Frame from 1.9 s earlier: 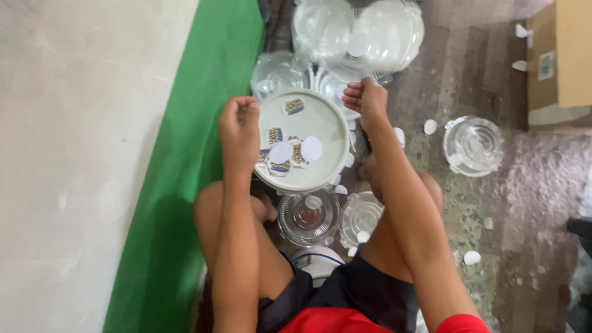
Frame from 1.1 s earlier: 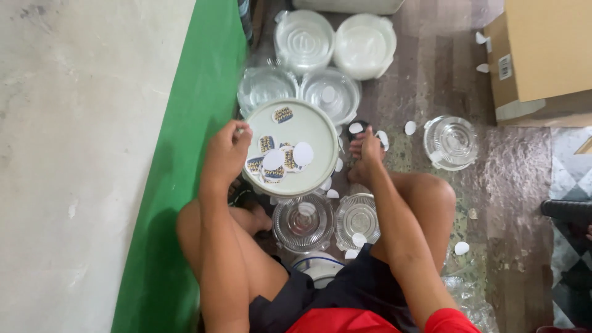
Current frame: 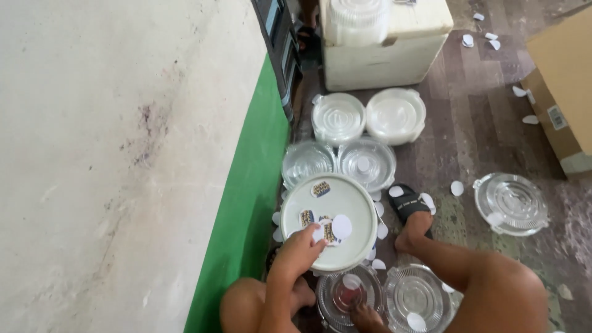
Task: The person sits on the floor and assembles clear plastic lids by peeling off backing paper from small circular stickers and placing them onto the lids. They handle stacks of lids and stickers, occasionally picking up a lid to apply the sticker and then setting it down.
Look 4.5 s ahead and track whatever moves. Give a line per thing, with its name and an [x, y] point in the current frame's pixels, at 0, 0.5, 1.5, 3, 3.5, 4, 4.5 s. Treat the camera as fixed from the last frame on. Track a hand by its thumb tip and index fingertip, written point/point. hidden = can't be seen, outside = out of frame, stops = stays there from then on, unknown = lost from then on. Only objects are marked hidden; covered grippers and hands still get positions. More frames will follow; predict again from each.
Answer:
clear ribbed plastic lid: [349, 296] [346, 276] [340, 308] outside [406, 326] [383, 312] [383, 313]
clear ribbed plastic lid: hidden hidden hidden [385, 274] [407, 249] stops
clear plastic lid with tabs: [417, 298] [417, 298] [405, 295] [351, 301] [386, 286] [376, 283] [378, 287]
left hand: [325, 237]/[317, 226] [308, 214]/[306, 204] [323, 235]/[314, 219] [375, 230]/[374, 244] [401, 219]/[400, 231] [397, 211]/[398, 229] [399, 214]/[404, 233]
right hand: [395, 293]/[385, 271] [416, 210]/[412, 208] [410, 244]/[410, 226] [431, 239]/[426, 230] [388, 272]/[423, 221] [391, 266]/[421, 215] [402, 266]/[423, 216]

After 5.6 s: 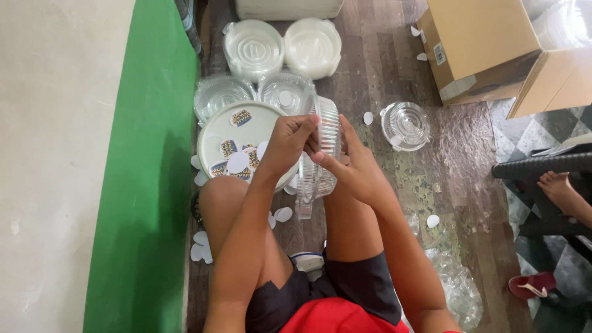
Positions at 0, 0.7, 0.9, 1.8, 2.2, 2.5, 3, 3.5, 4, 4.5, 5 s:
clear ribbed plastic lid: [317, 143] [320, 147] [316, 148] [324, 158] [305, 158] [288, 149] [131, 98] [303, 151] [272, 114] [286, 107] [276, 97]
clear ribbed plastic lid: [327, 146] [331, 152] [332, 153] [335, 160] [355, 180] [364, 178] [354, 204] [326, 186] stops
clear plastic lid with tabs: [305, 188] [305, 189] [307, 190] [313, 189] [292, 189] [303, 183] [306, 227] stops
left hand: [318, 112]/[320, 140] [330, 140]/[334, 144] [330, 142]/[334, 145] [329, 152]/[320, 169] [291, 139]/[289, 158] [223, 112]/[229, 139] outside [245, 110]/[251, 147] [212, 100]/[220, 117] [219, 82]/[230, 91] [247, 86]/[221, 81]
right hand: [314, 153]/[342, 114] [330, 146]/[341, 119] [336, 148]/[343, 121] [327, 169]/[333, 135] [391, 183]/[391, 165] [395, 193]/[394, 190] [377, 196]/[390, 177] [350, 125]/[330, 121] [327, 96]/[298, 90] [333, 96]/[319, 85] [319, 89]/[309, 87]

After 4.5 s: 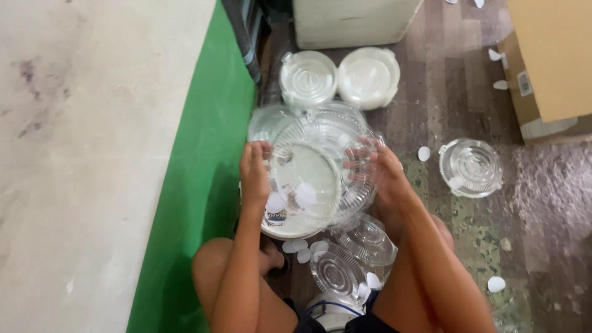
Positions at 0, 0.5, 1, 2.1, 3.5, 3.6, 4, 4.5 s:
clear ribbed plastic lid: [319, 168] [311, 156] [303, 168] [283, 173] [290, 189] stops
left hand: [257, 140]/[268, 145] [283, 145]/[260, 135] [270, 163]/[256, 146] [253, 174]/[229, 154] [259, 174]/[239, 162] [263, 169]/[248, 162] [239, 201]/[241, 195] [265, 221]/[254, 209]
right hand: [375, 153]/[363, 138] [360, 144]/[353, 135] [333, 157]/[348, 149] [315, 158]/[338, 140] [341, 198]/[349, 187] [332, 201]/[343, 187] [322, 189]/[342, 159] [313, 196]/[318, 163]

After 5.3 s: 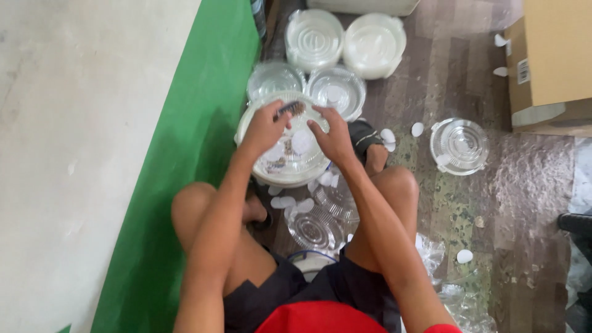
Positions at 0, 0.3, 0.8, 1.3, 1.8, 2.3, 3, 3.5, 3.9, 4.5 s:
round printed sticker: [291, 109] [297, 123] [312, 117] [330, 125] [334, 122] [310, 120] [306, 122] [308, 122] [308, 121] [309, 126]
left hand: [292, 116]/[291, 116] [292, 122]/[286, 126] [317, 111]/[312, 124] [333, 115]/[329, 127] [332, 113]/[331, 127] [307, 108]/[307, 124] [305, 111]/[302, 123] [305, 112]/[302, 125] [304, 111]/[301, 123] [307, 115]/[301, 129]
right hand: [309, 120]/[311, 104] [304, 121]/[305, 121] [317, 116]/[307, 113] [331, 127]/[328, 118] [334, 127]/[332, 118] [312, 121]/[308, 112] [307, 121]/[302, 112] [309, 122]/[303, 113] [311, 122]/[301, 115] [308, 128]/[303, 119]

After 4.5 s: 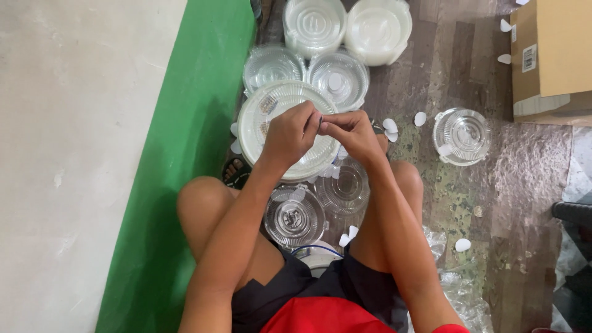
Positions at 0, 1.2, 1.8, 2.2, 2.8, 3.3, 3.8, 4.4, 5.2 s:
round printed sticker: [320, 123] [321, 123] [318, 122] [318, 119] [317, 115] [305, 119] [297, 121] [291, 119] [294, 113]
left hand: [319, 112]/[312, 126] [318, 110]/[313, 124] [318, 106]/[313, 124] [316, 107]/[312, 124] [318, 113]/[316, 119] [312, 115]/[312, 119] [303, 115]/[304, 118] [296, 118]/[295, 118] [297, 113]/[300, 115]
right hand: [318, 125]/[312, 115] [323, 123]/[316, 115] [319, 124]/[318, 114] [317, 123]/[316, 113] [319, 120]/[318, 111] [315, 121]/[313, 113] [309, 120]/[305, 112] [301, 118]/[297, 110] [301, 116]/[302, 106]

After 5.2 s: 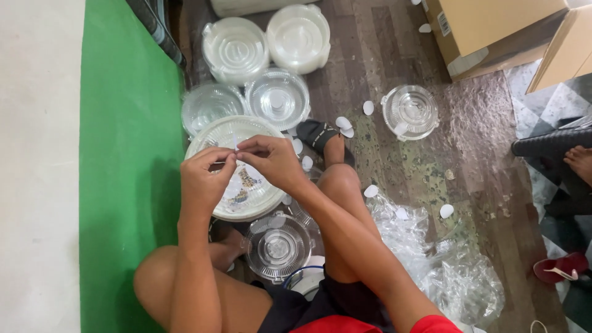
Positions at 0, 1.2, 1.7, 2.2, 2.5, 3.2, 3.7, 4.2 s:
round printed sticker: [229, 157] [217, 160] [207, 162] [199, 167] stops
left hand: [233, 157]/[236, 157] [217, 168]/[218, 171] [208, 169]/[210, 170] [202, 174]/[202, 175] [198, 175]/[199, 176] stops
right hand: [238, 158]/[235, 148] [225, 175]/[221, 159] [219, 171]/[208, 140] [212, 176]/[199, 145] stops

